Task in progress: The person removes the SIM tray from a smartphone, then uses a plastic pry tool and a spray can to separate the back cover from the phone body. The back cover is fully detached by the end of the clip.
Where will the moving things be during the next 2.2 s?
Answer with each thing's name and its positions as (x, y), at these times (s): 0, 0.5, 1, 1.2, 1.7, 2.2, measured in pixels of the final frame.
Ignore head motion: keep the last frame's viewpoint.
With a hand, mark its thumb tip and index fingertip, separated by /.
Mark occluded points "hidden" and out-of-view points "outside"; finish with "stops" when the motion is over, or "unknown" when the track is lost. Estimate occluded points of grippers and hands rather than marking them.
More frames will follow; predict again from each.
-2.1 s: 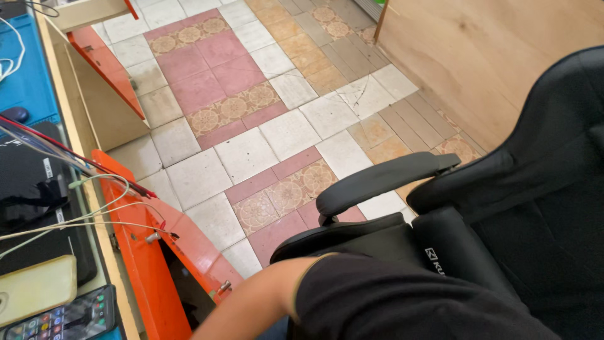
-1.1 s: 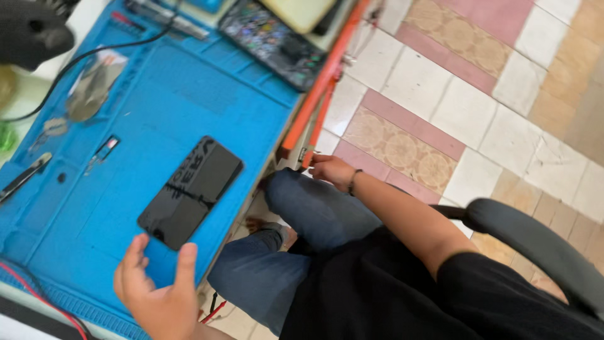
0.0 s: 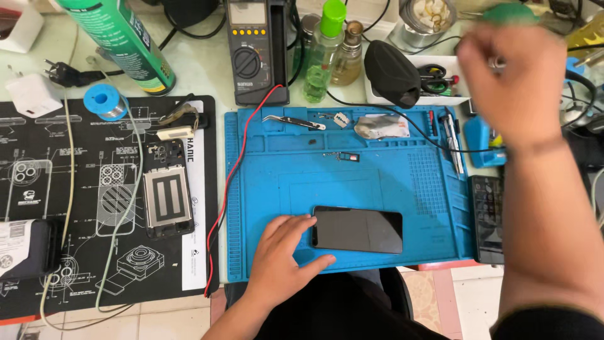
light blue smartphone with QR sticker: (358, 229) (358, 229) (358, 229) (362, 231) (364, 208) (284, 171)
thin SIM ejector pin: hidden hidden hidden hidden (422, 137) (345, 219)
left hand: (330, 259)/(313, 219) (328, 256)/(310, 218) (339, 253)/(336, 205) (341, 254)/(354, 201) (346, 233)/(340, 210) (297, 206)/(284, 174)

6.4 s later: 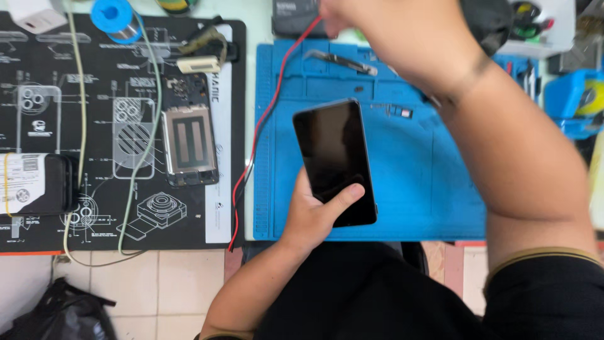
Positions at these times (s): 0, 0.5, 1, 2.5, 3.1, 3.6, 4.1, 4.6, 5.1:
light blue smartphone with QR sticker: (335, 162) (315, 160) (316, 159) (282, 168) (310, 167) (312, 171) (321, 186) (328, 182) (341, 180)
small black SIM tray with white card: hidden (373, 199) (375, 199) (315, 107) stops
left hand: (360, 188)/(340, 152) (341, 189)/(315, 163) (342, 185)/(318, 159) (314, 204)/(275, 160) (340, 208)/(302, 161) (343, 214)/(307, 168) (358, 219)/(304, 142) (327, 178)/(342, 145) (363, 171)/(353, 142)
right hand: (336, 0)/outside (364, 211)/(362, 198) (368, 209)/(363, 200) (341, 187)/(327, 179) (359, 231)/(352, 213) (360, 232)/(358, 217) (355, 225)/(363, 206) (340, 243)/(375, 178) (357, 222)/(356, 207)

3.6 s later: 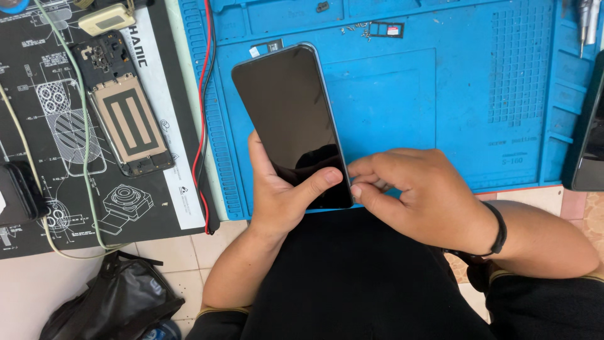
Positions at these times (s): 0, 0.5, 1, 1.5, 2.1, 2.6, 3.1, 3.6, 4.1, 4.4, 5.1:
light blue smartphone with QR sticker: (293, 127) (300, 146) (312, 138) (326, 134) (317, 136) (326, 135) (336, 135) (327, 136) (344, 147) (347, 151) (347, 152)
thin flat gray pry tool: outside outside outside outside outside (494, 32) (557, 114) (545, 76) (528, 124) (520, 101) (484, 141)
left hand: (334, 173)/(287, 124) (347, 179)/(272, 95) (306, 135)/(324, 88) (349, 120)/(337, 81) (338, 118)/(332, 80) (348, 119)/(343, 80) (349, 123)/(341, 81) (338, 116)/(323, 82) (355, 144)/(339, 100) (356, 154)/(338, 110) (356, 160)/(339, 122)
right hand: (354, 191)/(350, 175) (349, 184)/(351, 164) (336, 204)/(368, 125) (353, 179)/(352, 160) (438, 11)/outside outside (548, 102)/(572, 77) (489, 125)/(509, 131) (413, 122)/(420, 111) (409, 127)/(420, 123) (400, 128)/(412, 119)

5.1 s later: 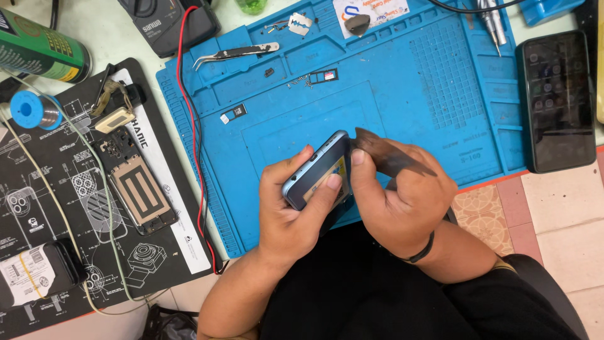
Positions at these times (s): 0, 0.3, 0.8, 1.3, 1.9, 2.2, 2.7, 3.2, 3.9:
light blue smartphone with QR sticker: (322, 179) (325, 180) (322, 184) (325, 187) (328, 191) (331, 199) (331, 203) stops
thin flat gray pry tool: (392, 155) (400, 155) (421, 122) (412, 136) (410, 132) (425, 137) (417, 138) (422, 151) (407, 129)
left hand: (333, 185)/(308, 156) (337, 185)/(311, 156) (332, 187)/(312, 152) (337, 187)/(316, 154) (340, 185)/(318, 151) (339, 190)/(320, 157) (338, 191)/(322, 158) (340, 193)/(322, 163) (342, 195)/(328, 164)
right hand: (358, 150)/(365, 141) (361, 145)/(368, 137) (366, 154)/(375, 152) (367, 155)/(380, 149) (367, 151)/(380, 154) (373, 161)/(377, 157) (371, 164)/(376, 159) (368, 165)/(377, 154) (373, 170)/(378, 165)

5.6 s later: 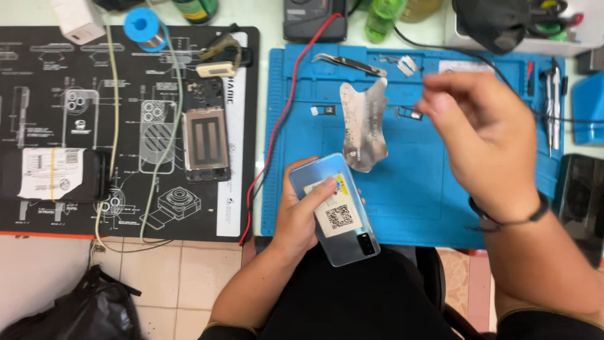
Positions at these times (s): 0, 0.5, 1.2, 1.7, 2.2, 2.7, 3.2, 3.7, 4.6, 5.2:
light blue smartphone with QR sticker: (334, 210) (354, 207) (348, 205) (345, 208) (344, 209) (344, 210) (342, 210) (343, 212) (358, 239) (356, 240)
thin flat gray pry tool: (364, 125) (364, 125) (364, 125) (364, 125) (364, 125) (364, 125) (364, 125) (364, 125) (423, 157) (431, 165)
green spray can: (193, 9) (292, 31) (450, 65) (471, 232) (446, 227) (457, 213) (551, 163) (541, 177) stops
left hand: (332, 183)/(320, 161) (350, 174)/(341, 158) (343, 171)/(334, 156) (342, 175)/(331, 161) (340, 176)/(331, 164) (340, 177)/(331, 163) (328, 169)/(328, 161) (328, 169)/(328, 163) (356, 199)/(354, 187) (359, 205)/(359, 191)

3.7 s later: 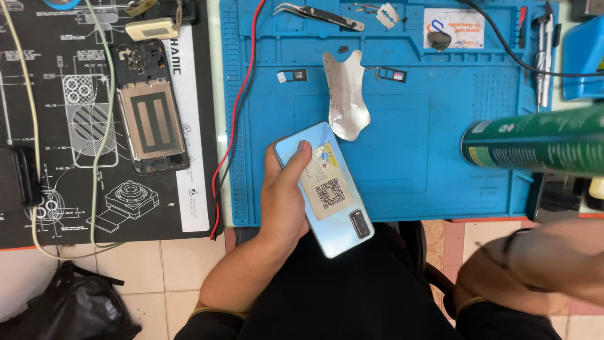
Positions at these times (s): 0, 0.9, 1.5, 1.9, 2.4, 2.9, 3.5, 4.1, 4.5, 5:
light blue smartphone with QR sticker: (324, 189) (340, 215) (339, 217) (340, 220) (341, 227) (342, 223) (343, 223) (344, 222) (343, 218) (337, 198)
thin flat gray pry tool: (346, 94) (409, 128) (418, 137) (432, 156) (438, 166) (434, 173) (441, 172) (445, 171) (465, 178) (455, 120)
left hand: (304, 144)/(304, 136) (337, 174)/(334, 160) (340, 180)/(339, 164) (345, 187)/(344, 169) (346, 194)/(347, 176) (349, 199)/(348, 178) (349, 204)/(347, 181) (351, 208)/(349, 183) (355, 207)/(353, 181) (343, 172)/(339, 149)

